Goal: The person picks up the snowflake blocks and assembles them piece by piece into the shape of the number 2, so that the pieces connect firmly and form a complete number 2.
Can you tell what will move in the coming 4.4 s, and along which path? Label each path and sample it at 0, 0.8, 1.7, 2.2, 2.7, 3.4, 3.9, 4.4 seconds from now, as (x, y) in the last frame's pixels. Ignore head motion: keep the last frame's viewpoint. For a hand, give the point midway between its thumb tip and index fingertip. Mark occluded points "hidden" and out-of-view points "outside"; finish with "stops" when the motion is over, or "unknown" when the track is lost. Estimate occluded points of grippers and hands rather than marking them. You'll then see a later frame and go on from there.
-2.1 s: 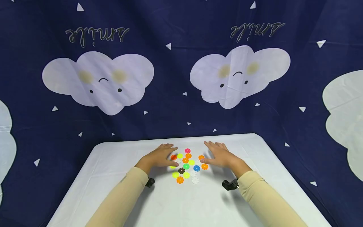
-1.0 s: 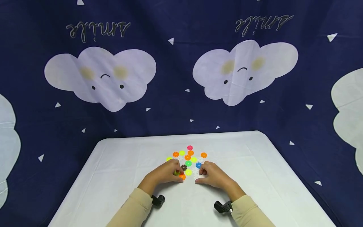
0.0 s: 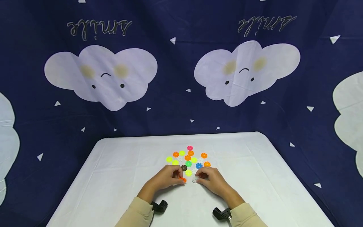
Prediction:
orange snowflake block: (183, 180) (184, 168) (187, 169) (187, 170) (185, 168) (180, 167) (177, 165) (177, 165)
white snowflake block: (195, 179) (194, 169) (193, 169) (193, 172) (191, 170) (185, 168) (183, 166) (183, 166)
left hand: (183, 181) (184, 169) (186, 170) (187, 171) (188, 170) (186, 169) (183, 165) (183, 166)
right hand: (197, 178) (197, 170) (196, 170) (194, 172) (193, 170) (195, 168) (189, 173) (190, 173)

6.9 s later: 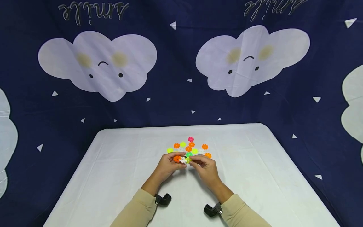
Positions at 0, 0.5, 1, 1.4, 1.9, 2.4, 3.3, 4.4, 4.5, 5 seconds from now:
white snowflake block: hidden hidden hidden (195, 160) (195, 160) (195, 160) (191, 159) (188, 161) stops

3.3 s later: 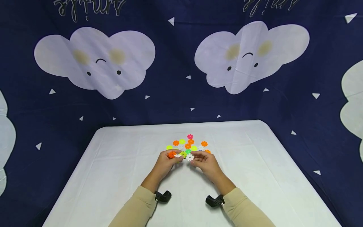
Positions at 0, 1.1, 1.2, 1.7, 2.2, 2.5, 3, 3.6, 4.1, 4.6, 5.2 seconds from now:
orange snowflake block: (172, 154) (173, 155) (173, 155) (173, 156) (171, 156) (169, 155) (168, 153) (166, 151) stops
white snowflake block: (178, 155) (178, 156) (178, 156) (178, 156) (177, 156) (174, 156) (174, 153) (171, 149) stops
yellow snowflake block: (183, 154) (184, 154) (184, 154) (184, 155) (183, 155) (181, 155) (180, 152) (177, 149) stops
white snowflake block: (190, 157) (187, 159) (187, 159) (187, 160) (187, 158) (185, 158) (185, 155) stops
blue snowflake block: (200, 153) (200, 153) (200, 153) (200, 153) (200, 153) (200, 153) (200, 153) (201, 153) (201, 156) (191, 159) (187, 159)
right hand: (191, 159) (189, 160) (189, 160) (189, 160) (188, 158) (187, 158) (187, 157) (199, 153) (198, 156) (190, 160) (189, 161)

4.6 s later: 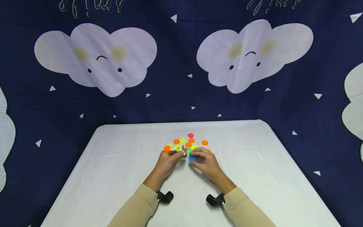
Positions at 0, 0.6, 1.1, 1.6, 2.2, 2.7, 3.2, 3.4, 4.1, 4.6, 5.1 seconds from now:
orange snowflake block: (167, 149) (168, 149) (167, 148) (168, 148) (169, 149) (169, 149) (169, 151) (169, 152) (167, 156) stops
white snowflake block: (173, 148) (174, 148) (173, 148) (174, 149) (175, 149) (175, 149) (175, 150) (174, 150) (172, 153) (173, 154) (171, 155)
blue snowflake block: (192, 158) (188, 158) (187, 157) (187, 157) (187, 157) (189, 155) (188, 155) (188, 156) (187, 154) stops
orange snowflake block: (209, 151) (209, 151) (209, 151) (209, 151) (209, 151) (209, 151) (209, 151) (209, 151) (209, 151) (207, 153) (199, 154)
right hand: (191, 159) (190, 160) (188, 160) (188, 160) (188, 159) (190, 158) (189, 156) (189, 156) (210, 151) (206, 154) (199, 155)

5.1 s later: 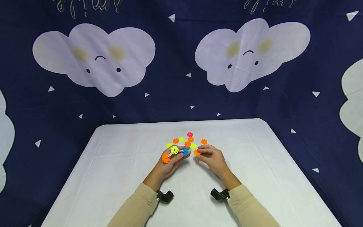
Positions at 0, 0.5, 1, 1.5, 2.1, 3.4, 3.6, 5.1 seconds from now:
orange snowflake block: (166, 158) (167, 161) (166, 162) (167, 162) (167, 161) (166, 155) (165, 155) (154, 152)
white snowflake block: (170, 154) (170, 156) (169, 157) (171, 157) (171, 156) (171, 152) (170, 151) (158, 149)
yellow snowflake block: (174, 150) (173, 151) (172, 151) (173, 152) (174, 151) (175, 148) (175, 148) (162, 144)
white snowflake block: (180, 151) (179, 150) (178, 150) (180, 150) (180, 151) (182, 149) (181, 148) (167, 144)
blue snowflake block: (185, 152) (184, 151) (183, 150) (184, 151) (185, 152) (186, 150) (185, 150) (172, 144)
orange snowflake block: (197, 153) (191, 154) (190, 153) (189, 155) (189, 156) (188, 155) (187, 154) (176, 149)
left hand: (185, 151) (183, 150) (183, 149) (184, 150) (185, 152) (186, 151) (188, 153) (176, 146)
right hand: (198, 154) (192, 156) (192, 154) (190, 156) (191, 158) (189, 156) (188, 157) (180, 160)

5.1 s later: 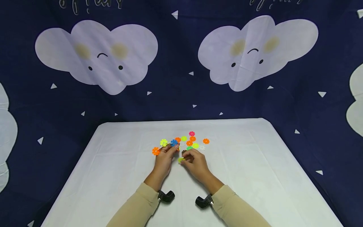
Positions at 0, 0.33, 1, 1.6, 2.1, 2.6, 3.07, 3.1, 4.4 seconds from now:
orange snowflake block: (156, 151) (157, 151) (158, 151) (158, 150) (157, 149) (158, 148) (159, 149) (160, 150) (161, 163)
white snowflake block: (160, 148) (161, 148) (162, 147) (162, 146) (162, 146) (163, 145) (164, 145) (164, 145) (162, 156)
yellow snowflake block: (181, 160) (184, 154) (183, 154) (183, 154) (182, 155) (183, 156) (185, 152) (185, 152) (181, 147)
right hand: (182, 159) (185, 155) (184, 155) (183, 155) (183, 156) (183, 156) (185, 153) (186, 152) (191, 152)

